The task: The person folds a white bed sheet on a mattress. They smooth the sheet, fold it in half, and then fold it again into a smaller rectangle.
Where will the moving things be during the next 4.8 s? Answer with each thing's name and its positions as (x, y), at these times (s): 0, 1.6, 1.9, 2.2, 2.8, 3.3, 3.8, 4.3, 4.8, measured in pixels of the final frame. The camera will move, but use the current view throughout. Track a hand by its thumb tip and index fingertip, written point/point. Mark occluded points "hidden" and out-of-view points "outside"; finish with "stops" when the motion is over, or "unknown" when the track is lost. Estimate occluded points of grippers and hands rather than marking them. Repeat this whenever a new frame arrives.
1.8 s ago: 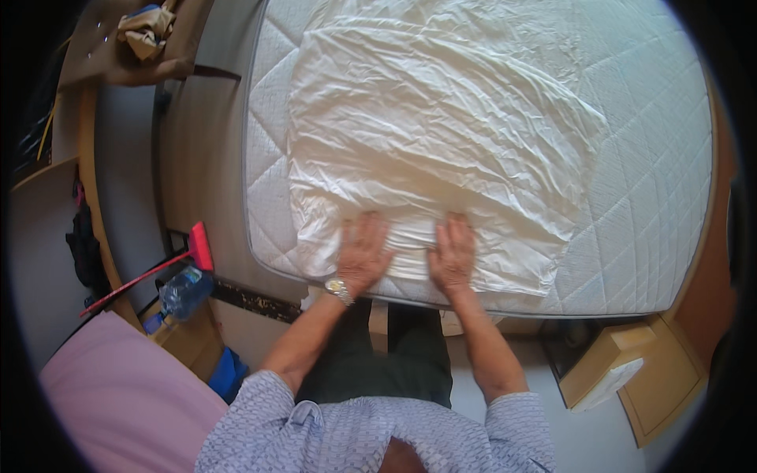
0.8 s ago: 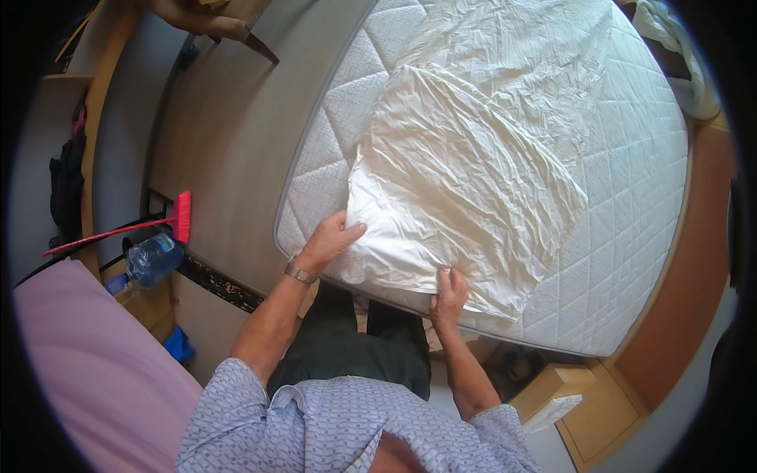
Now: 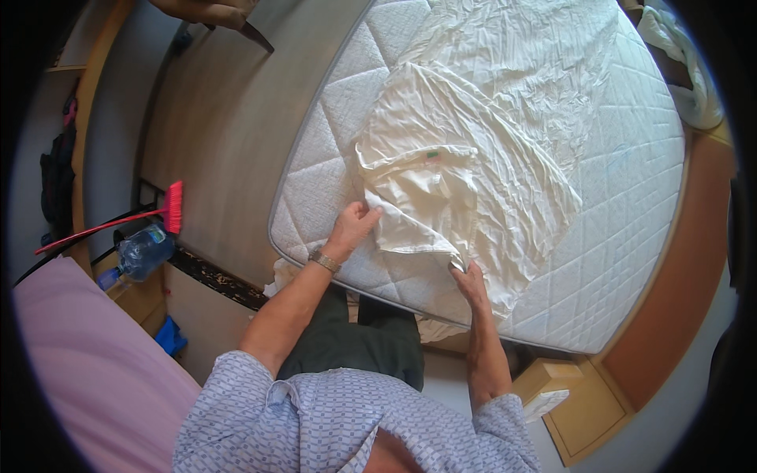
white bed sheet: (464, 189) (462, 187) (461, 191) (461, 196) (458, 199) (466, 202) (483, 209) (463, 205) (457, 202)
left hand: (376, 206)/(371, 212) (350, 210)/(356, 214) (348, 206)/(358, 205) (351, 202)/(359, 198) (309, 224)/(308, 214) (421, 145)/(434, 114) (404, 168)/(407, 134) (319, 182)/(320, 151) (341, 230)/(345, 204)
right hand: (450, 266)/(454, 259) (431, 220)/(437, 211) (370, 286)/(367, 275) (409, 260)/(416, 249) (413, 250)/(422, 239) (486, 182)/(508, 167) (505, 211)/(532, 200) (517, 268)/(536, 265) (454, 274)/(477, 265)

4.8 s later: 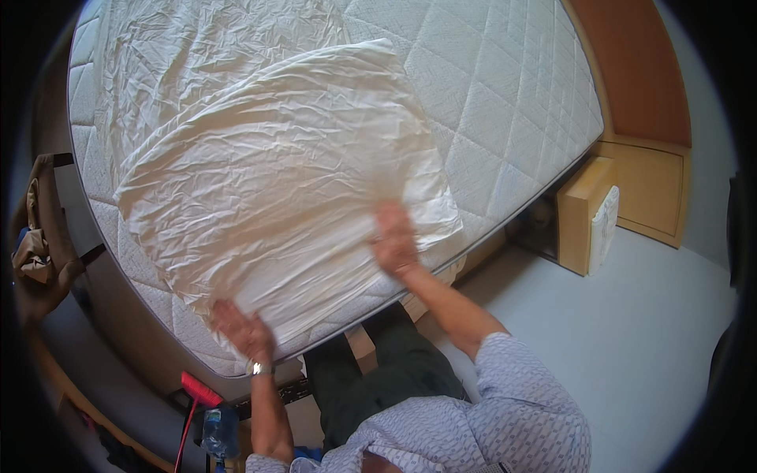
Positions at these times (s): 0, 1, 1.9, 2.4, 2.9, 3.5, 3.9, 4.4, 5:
white bed sheet: (293, 189) (292, 190) (303, 219) (301, 212) (303, 222) (309, 225) (307, 212) (286, 201) (281, 210)
left hand: (253, 314)/(228, 299) (205, 288)/(204, 289) (255, 360)/(257, 355) (308, 404)/(308, 397) (292, 408)/(292, 402) (295, 399)/(294, 393) (291, 370)/(288, 370) (249, 378)/(241, 374) (213, 314)/(217, 308)
right hand: (366, 242)/(372, 214) (432, 178)/(436, 175) (449, 245)/(442, 238) (452, 316)/(449, 312) (448, 335)/(446, 332) (456, 318)/(458, 311) (443, 304)/(443, 301) (468, 254)/(475, 246) (436, 197)/(436, 192)

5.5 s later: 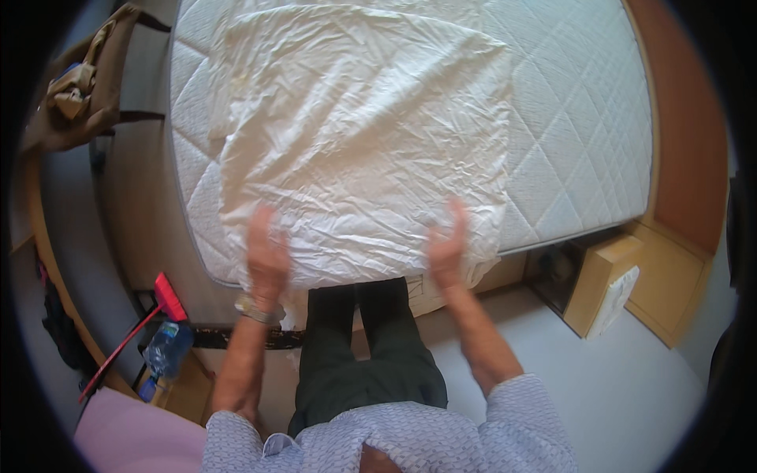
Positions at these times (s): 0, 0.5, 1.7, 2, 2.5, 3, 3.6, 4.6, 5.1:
white bed sheet: (364, 144) (369, 145) (366, 138) (367, 139) (360, 168) (362, 182) (365, 183) (360, 179) (358, 182)
left hand: (278, 232)/(269, 213) (233, 242)/(212, 218) (229, 132)/(222, 141) (227, 155)/(231, 161) (223, 268)/(228, 265) (239, 271)/(220, 253) (224, 217)/(201, 193) (334, 168)/(333, 132) (222, 103)/(205, 85)
right hand: (433, 228)/(451, 202) (490, 216)/(511, 203) (488, 133)/(488, 132) (497, 141)/(491, 137) (498, 241)/(491, 232) (475, 240)/(497, 221) (503, 213)/(524, 199) (358, 144)/(372, 110) (500, 120)/(520, 110)

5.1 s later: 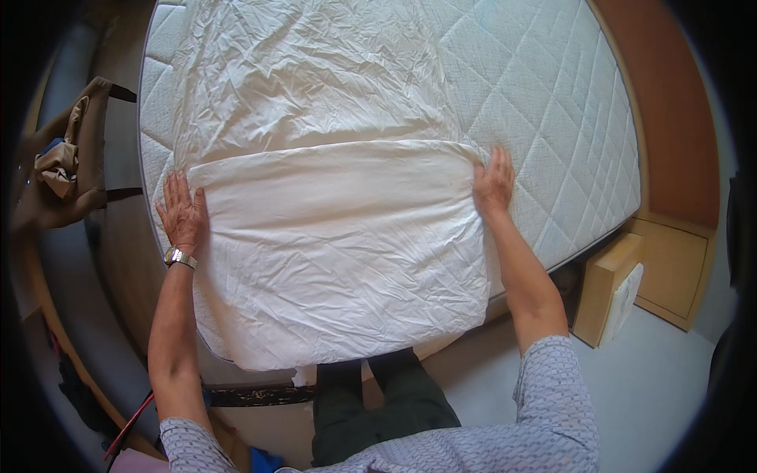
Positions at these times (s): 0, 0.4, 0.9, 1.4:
left hand: (198, 191)/(178, 173) (312, 278)/(307, 248) (218, 301)/(200, 287) (246, 326)/(246, 319)
right hand: (474, 162)/(493, 146) (367, 264)/(367, 234) (477, 243)/(488, 229) (456, 298)/(455, 281)

